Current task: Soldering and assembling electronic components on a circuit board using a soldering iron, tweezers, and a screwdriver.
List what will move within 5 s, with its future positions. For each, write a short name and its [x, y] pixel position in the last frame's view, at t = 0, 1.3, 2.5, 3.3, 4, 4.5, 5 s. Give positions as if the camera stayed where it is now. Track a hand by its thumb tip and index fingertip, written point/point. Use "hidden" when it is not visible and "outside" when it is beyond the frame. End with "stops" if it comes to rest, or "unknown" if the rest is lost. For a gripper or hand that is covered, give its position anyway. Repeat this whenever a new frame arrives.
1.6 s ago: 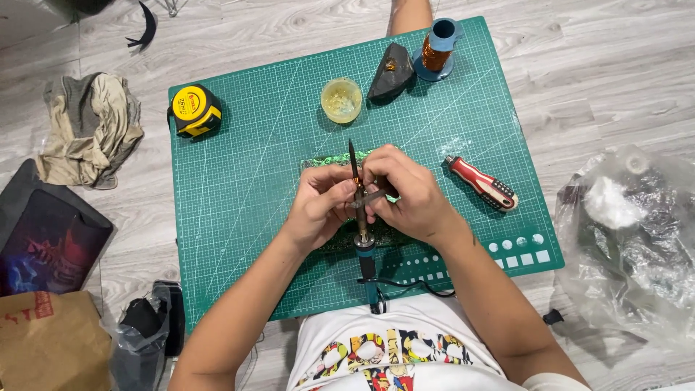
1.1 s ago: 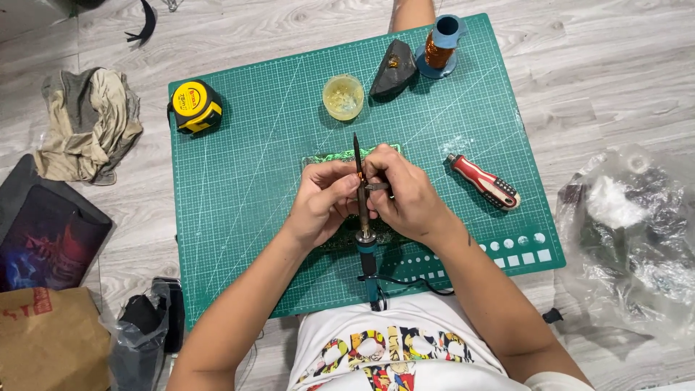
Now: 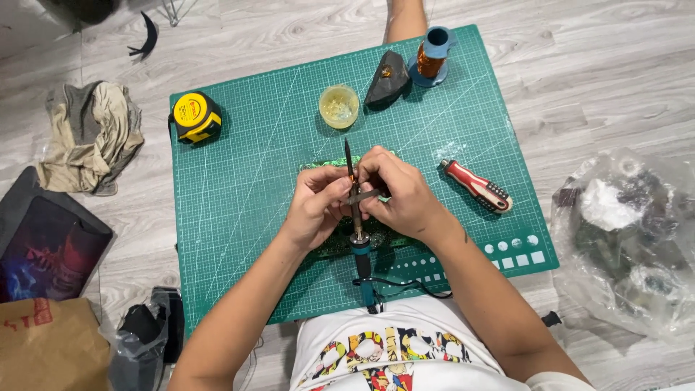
long thin metal tool: [366, 195] [353, 161] [358, 153] [361, 156] [454, 147] [462, 176] [449, 197]
left hand: [348, 180]/[355, 173] [352, 173]/[357, 170] [350, 172]/[355, 166] [348, 174]/[353, 167] [344, 186]/[349, 179] [347, 198]/[353, 185] [350, 193]/[351, 184]
right hand: [358, 180]/[360, 183] [359, 179]/[366, 177] [364, 174]/[364, 174] [363, 177]/[361, 174] [433, 169]/[430, 153] [427, 189]/[443, 175] [411, 201]/[433, 194]

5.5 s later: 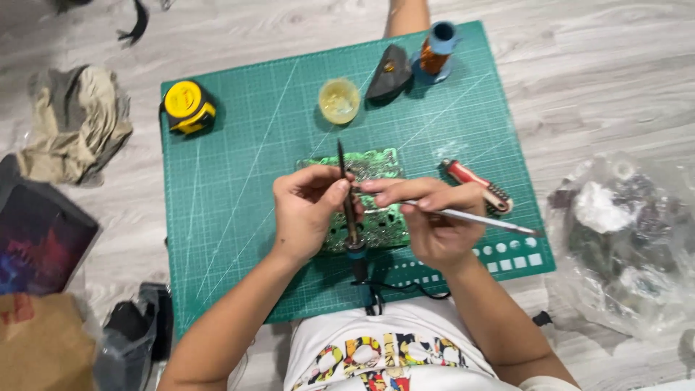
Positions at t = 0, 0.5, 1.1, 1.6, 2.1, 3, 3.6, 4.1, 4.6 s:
long thin metal tool: [447, 213] [443, 202] [442, 204] [450, 207] [450, 198] [450, 205] [449, 205] [449, 208] [445, 219]
right hand: [401, 203]/[421, 203] [409, 198]/[422, 209] [406, 200]/[405, 202] [396, 199]/[418, 199] [402, 190]/[419, 196] [394, 194]/[409, 201] [400, 196]/[402, 199] [397, 197]/[396, 203] [387, 204]/[398, 208]

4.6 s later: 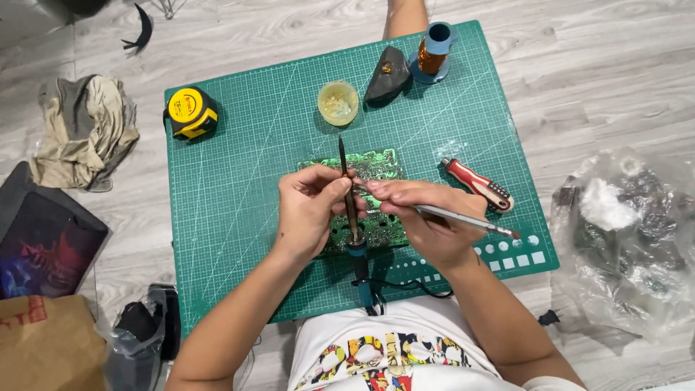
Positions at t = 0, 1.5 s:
long thin metal tool: [437, 211] [464, 201]
left hand: [350, 181]/[345, 180] [363, 191]/[367, 176]
right hand: [379, 197]/[390, 201] [430, 195]/[430, 194]

